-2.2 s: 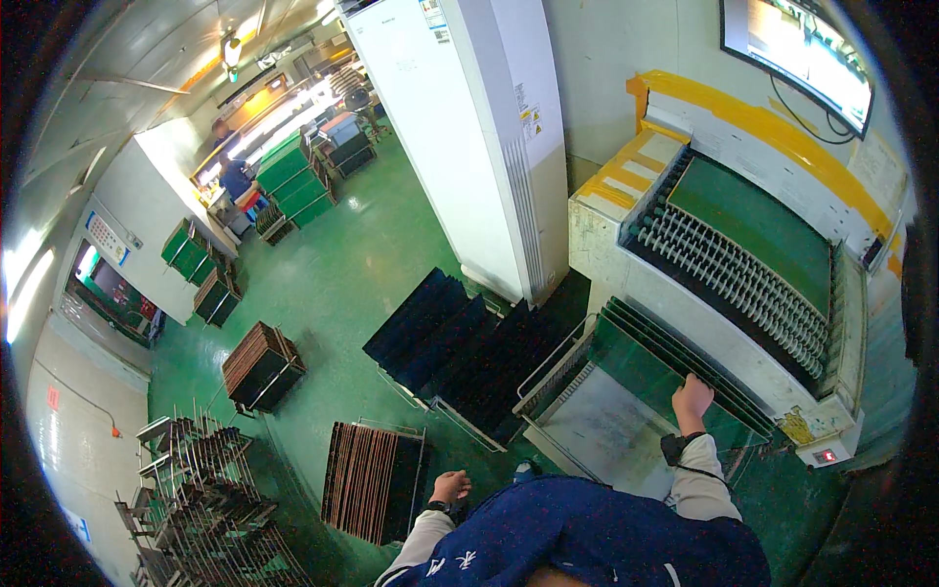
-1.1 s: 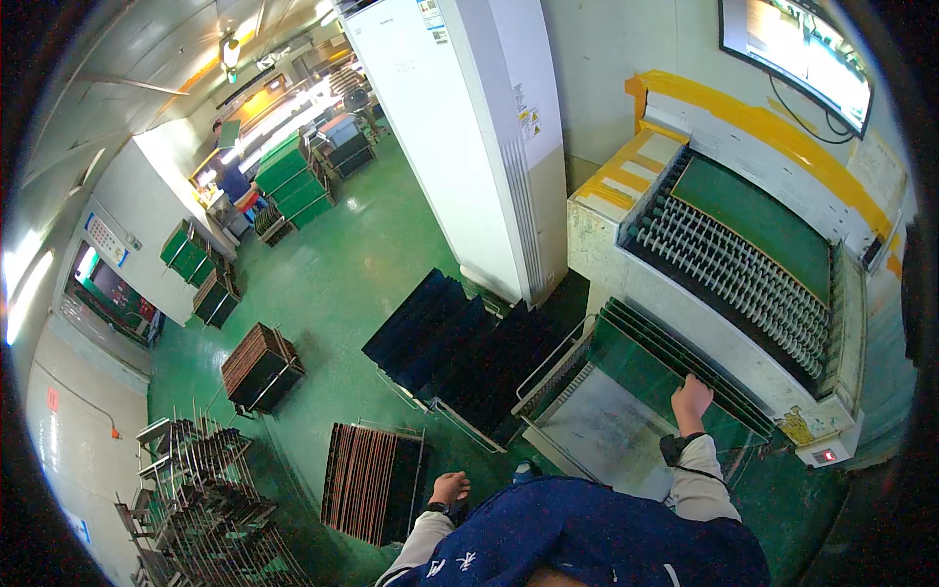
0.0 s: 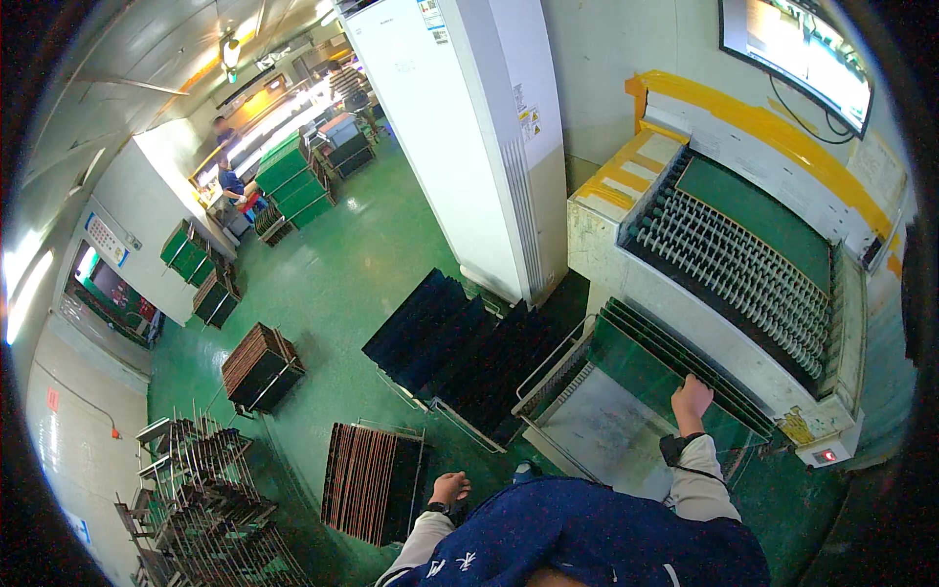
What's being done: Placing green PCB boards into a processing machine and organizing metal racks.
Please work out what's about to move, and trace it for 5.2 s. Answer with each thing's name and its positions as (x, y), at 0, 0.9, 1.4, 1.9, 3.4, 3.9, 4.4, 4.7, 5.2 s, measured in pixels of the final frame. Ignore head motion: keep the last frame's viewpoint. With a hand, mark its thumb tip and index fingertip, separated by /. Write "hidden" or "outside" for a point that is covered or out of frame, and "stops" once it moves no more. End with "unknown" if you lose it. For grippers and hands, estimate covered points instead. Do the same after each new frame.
green PCB board: (653, 382) (653, 383) (653, 382) (653, 382) (655, 382) (654, 382) (669, 368) (742, 280) (748, 257)
left hand: (463, 473)/(464, 475) (463, 472)/(464, 474) (463, 472)/(465, 475) (463, 472)/(465, 474) (464, 473)/(465, 474) (464, 472)/(465, 474) (471, 465)/(473, 468) (480, 456)/(481, 459) (470, 460)/(472, 463)
right hand: (683, 389)/(689, 385) (683, 388)/(689, 385) (683, 389)/(689, 384) (683, 388)/(689, 384) (683, 387)/(689, 384) (682, 390)/(689, 386) (708, 373)/(716, 369) (804, 340)/(808, 331) (778, 310)/(779, 305)

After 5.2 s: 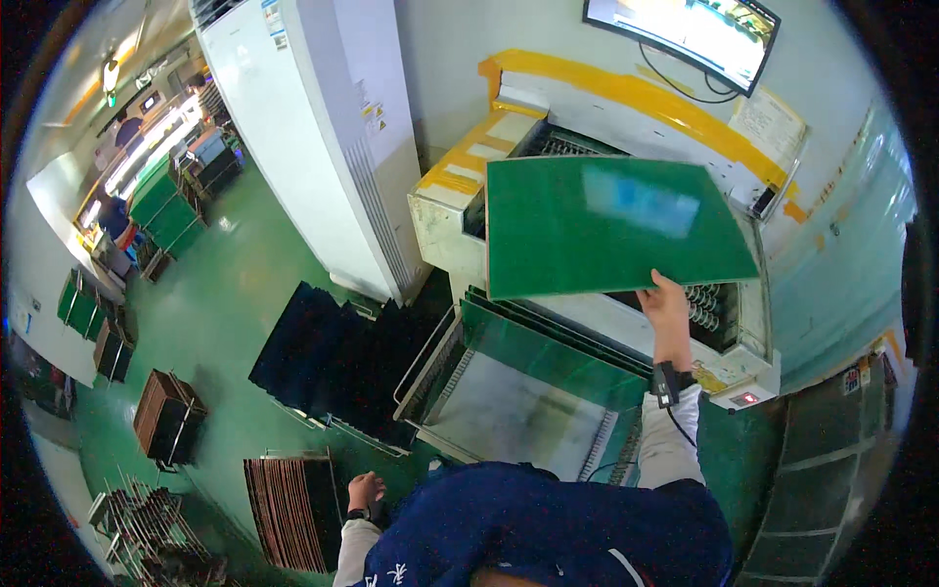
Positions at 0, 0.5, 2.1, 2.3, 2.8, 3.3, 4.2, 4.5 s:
green PCB board: (609, 225) (637, 208) (625, 184) stops
right hand: (655, 272)/(656, 267) (636, 253)/(633, 252) (564, 359)/(571, 354) stops

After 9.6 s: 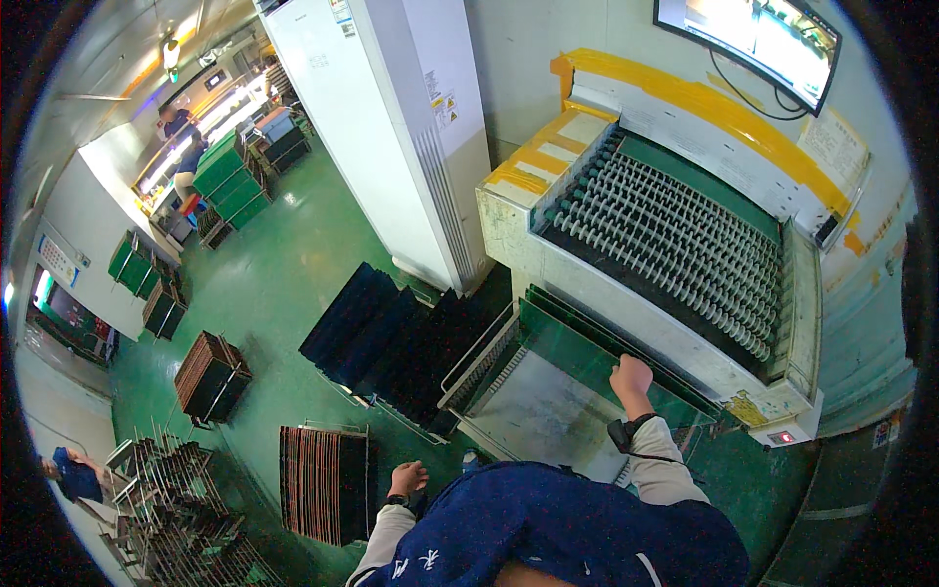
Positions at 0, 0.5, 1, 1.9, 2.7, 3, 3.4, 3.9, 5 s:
green PCB board: (594, 360) (594, 359) (594, 360) (594, 359) (594, 360) (594, 360) (594, 360) (633, 332) (701, 214)

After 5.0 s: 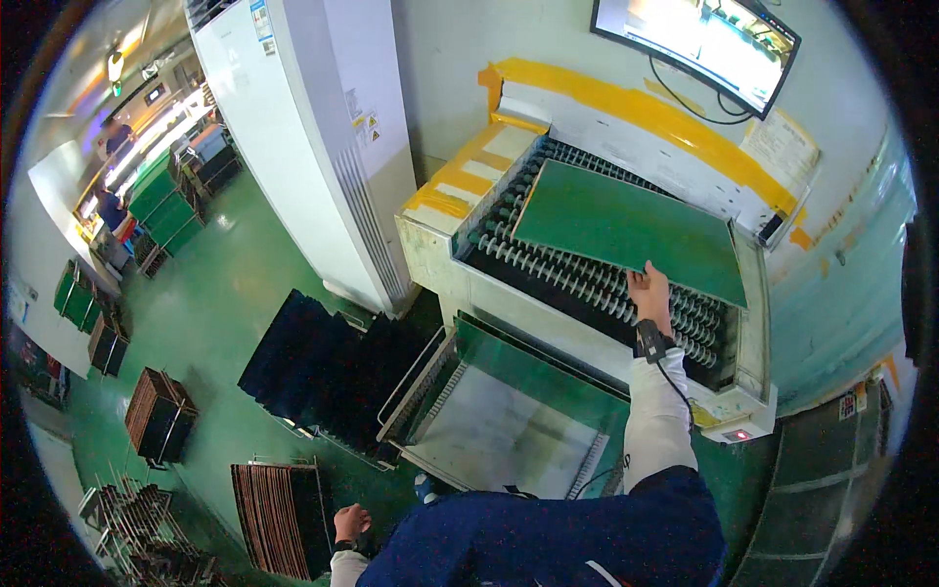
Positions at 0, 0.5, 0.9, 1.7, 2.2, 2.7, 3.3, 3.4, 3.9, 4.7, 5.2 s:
green PCB board: (634, 227) (622, 211) (623, 205) (630, 193) stops
green PCB board: (540, 379) (540, 379) (540, 379) (540, 379) (535, 373) (540, 371) (546, 370) (546, 353) (610, 252) stops
left hand: (357, 504)/(360, 507) (357, 509)/(358, 511) (357, 516)/(357, 519) (367, 501)/(368, 503) (369, 497)/(370, 500) (367, 499)/(369, 501) (364, 494)/(367, 497) (366, 496)/(368, 497) (363, 486)/(364, 487) (359, 492)/(359, 498) (361, 496)/(364, 500)
right hand: (648, 264)/(648, 263) (613, 252)/(625, 238) (608, 241)/(622, 225) (540, 362)/(540, 330) (540, 388)/(543, 356) (550, 367)/(559, 364) (576, 360)/(590, 353) (593, 351)/(610, 343) (679, 324)/(678, 316) (617, 313)/(602, 318) (617, 298)/(627, 281)

